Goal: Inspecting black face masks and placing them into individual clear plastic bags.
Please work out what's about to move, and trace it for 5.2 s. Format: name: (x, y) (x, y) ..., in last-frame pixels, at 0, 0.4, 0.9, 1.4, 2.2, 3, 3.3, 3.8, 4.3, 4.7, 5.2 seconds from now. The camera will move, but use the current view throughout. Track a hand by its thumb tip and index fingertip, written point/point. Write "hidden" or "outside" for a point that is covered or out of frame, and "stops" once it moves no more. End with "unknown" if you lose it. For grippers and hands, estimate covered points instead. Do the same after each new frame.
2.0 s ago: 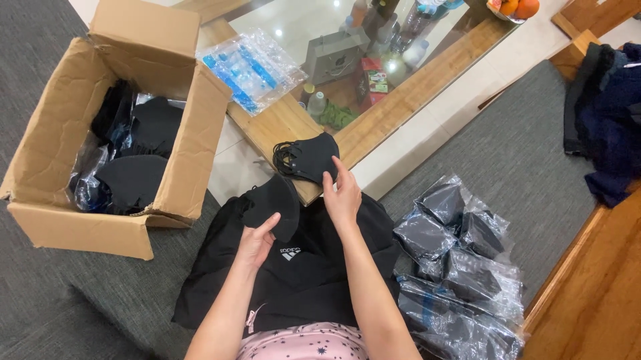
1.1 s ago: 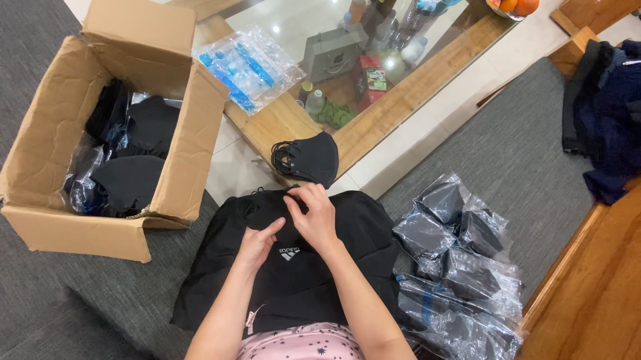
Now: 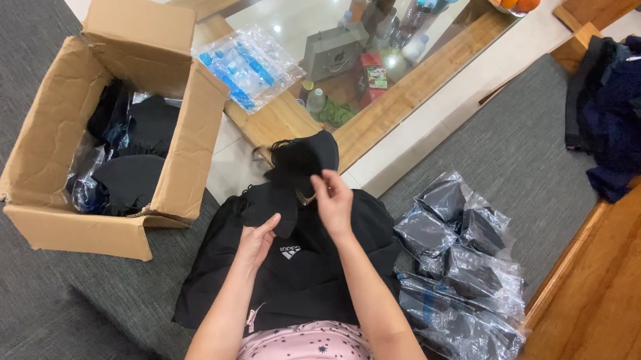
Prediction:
black face mask: (298, 164) (311, 158) (309, 158) (311, 157) (311, 157) (311, 157) (311, 157) hidden hidden hidden hidden
black face mask: hidden hidden hidden hidden (279, 197) (283, 197) (286, 188) (310, 156) stops
right hand: (315, 177)/(318, 173) (327, 168)/(332, 162) (323, 171)/(328, 158) (318, 174)/(323, 159) (282, 205)/(285, 201) (289, 217)/(286, 212) (303, 193)/(303, 185) (326, 172)/(336, 157) (323, 173)/(329, 157) (315, 190)/(320, 171) (301, 202)/(307, 181)

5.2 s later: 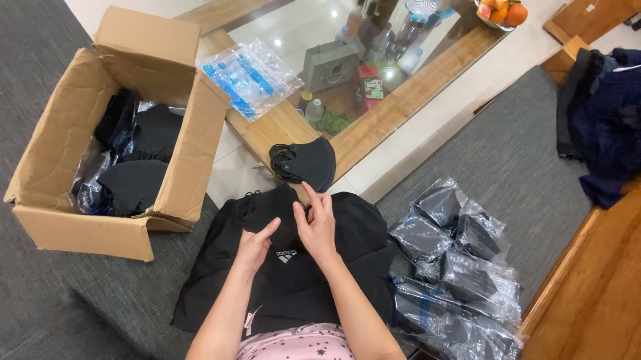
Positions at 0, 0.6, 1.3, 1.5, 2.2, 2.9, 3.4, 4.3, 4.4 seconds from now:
stack of black face masks: (269, 213) (268, 216) (266, 210) (265, 211) (269, 209) (274, 209) (277, 201) (269, 208) (267, 208)
black face mask: hidden hidden (280, 198) (278, 194) (307, 161) stops
right hand: (298, 205)/(304, 184) (293, 206)/(295, 198) (294, 215)/(294, 210) (303, 200)/(300, 195) (323, 176)/(328, 165) (322, 177)/(325, 166) (323, 176)/(326, 165) (286, 201)/(288, 196) (285, 205)/(287, 201)

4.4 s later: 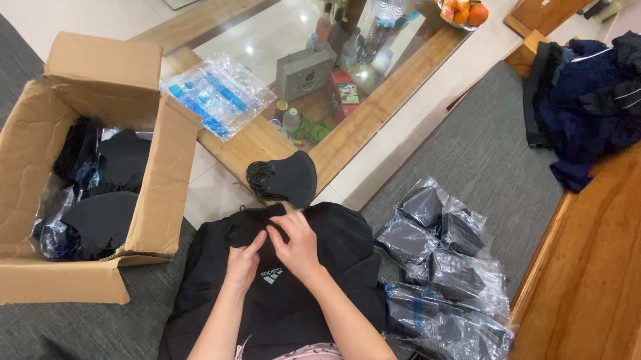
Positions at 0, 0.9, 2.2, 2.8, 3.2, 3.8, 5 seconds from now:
stack of black face masks: (250, 229) (250, 225) (258, 237) (275, 232) (276, 238) (273, 242) (238, 229)
black face mask: (264, 216) (280, 177) (288, 173) (288, 173) (288, 173) (288, 173) hidden
black face mask: hidden hidden hidden hidden hidden (287, 224) (282, 175)
left hand: (262, 231)/(256, 215) (257, 230)/(255, 218) (266, 246)/(265, 238) (283, 243)/(280, 238) (289, 244)/(256, 255) (290, 248)/(289, 244) (254, 237)/(243, 229)
right hand: (268, 227)/(270, 222) (299, 192)/(300, 191) (291, 200)/(301, 180) (290, 220)/(294, 193) (295, 218)/(292, 201) (298, 224)/(298, 216) (300, 188)/(304, 184)

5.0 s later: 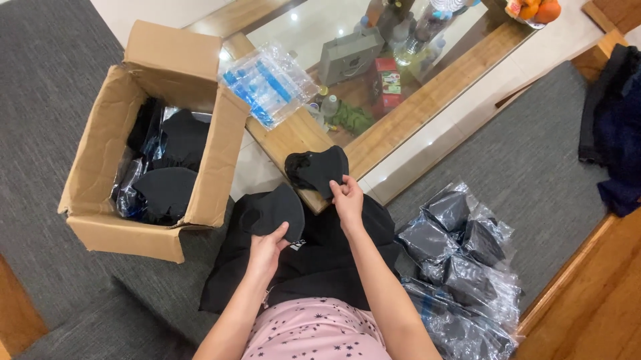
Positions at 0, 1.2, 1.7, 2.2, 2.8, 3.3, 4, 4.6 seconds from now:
stack of black face masks: (274, 213) (293, 209) (298, 215) (287, 209) (284, 215) (271, 212) (284, 210) (289, 210)
black face mask: hidden hidden hidden (301, 195) (298, 198) (321, 168) stops
left hand: (287, 222)/(278, 212) (298, 220)/(294, 206) (308, 224)/(306, 210) (299, 213)/(295, 207) (297, 219)/(291, 211) (283, 220)/(277, 213) (292, 220)/(288, 209) (297, 219)/(294, 207)
right hand: (333, 182)/(337, 178) (336, 178)/(343, 163) (318, 196)/(317, 184) (310, 211)/(311, 206) (318, 203)/(315, 197) (338, 183)/(340, 180) (337, 184)/(339, 171) (332, 182)/(338, 166)

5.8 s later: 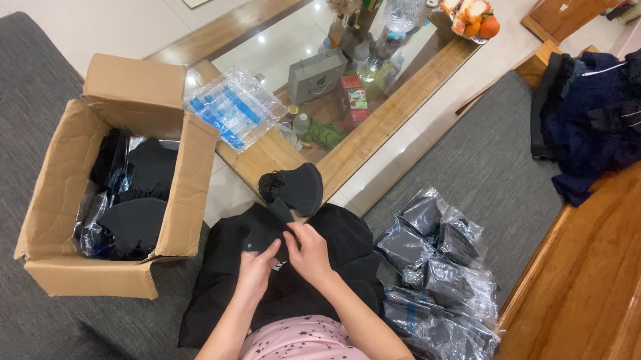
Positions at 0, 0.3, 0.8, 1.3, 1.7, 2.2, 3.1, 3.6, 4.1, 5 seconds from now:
stack of black face masks: (260, 232) (261, 235) (245, 233) (257, 231) (261, 231) (274, 234) (266, 237) (262, 235) (254, 234) (261, 236)
black face mask: (274, 216) (273, 217) (294, 185) (294, 186) (296, 185) (296, 185) (296, 185) (296, 185) hidden hidden
black face mask: hidden hidden hidden hidden hidden hidden (278, 220) (272, 215) (293, 185) (295, 185)
left hand: (279, 241)/(276, 234) (274, 242)/(271, 234) (258, 242)/(251, 233) (266, 242)/(264, 235) (271, 242)/(268, 233) (283, 244)/(279, 233) (278, 240)/(274, 233) (275, 244)/(270, 235) (266, 244)/(263, 236) (273, 250)/(272, 235)
right hand: (287, 233)/(287, 227) (289, 227)/(284, 223) (311, 199)/(314, 192) (310, 200)/(317, 181) (311, 199)/(312, 185) (290, 229)/(289, 209) (286, 230)/(288, 224) (292, 221)/(290, 216) (309, 195)/(311, 197) (312, 196)/(315, 197)

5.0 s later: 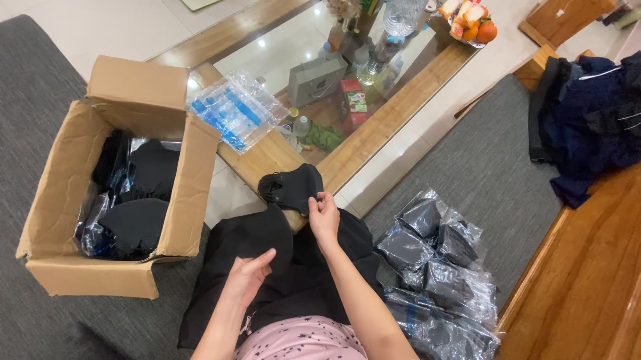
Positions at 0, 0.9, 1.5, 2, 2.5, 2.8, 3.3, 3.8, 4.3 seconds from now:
stack of black face masks: (262, 237) (264, 227) (271, 233) (267, 238) (258, 236) (257, 235) (245, 235) (245, 232) (252, 233)
black face mask: hidden hidden hidden (277, 224) (271, 218) (270, 217) (289, 189) (294, 187) (295, 188)
left hand: (274, 251)/(273, 236) (275, 240)/(269, 232) (283, 244)/(278, 230) (283, 247)/(280, 237) (273, 239)/(268, 231) (276, 242)/(271, 231) (259, 246)/(253, 241) (260, 245)/(254, 242) (265, 244)/(260, 240)
right hand: (313, 198)/(315, 199) (280, 225)/(283, 208) (287, 223)/(287, 202) (288, 222)/(283, 208) (282, 236)/(284, 228) (287, 235)/(285, 229) (306, 203)/(307, 203) (310, 200)/(318, 192) (309, 200)/(315, 187)

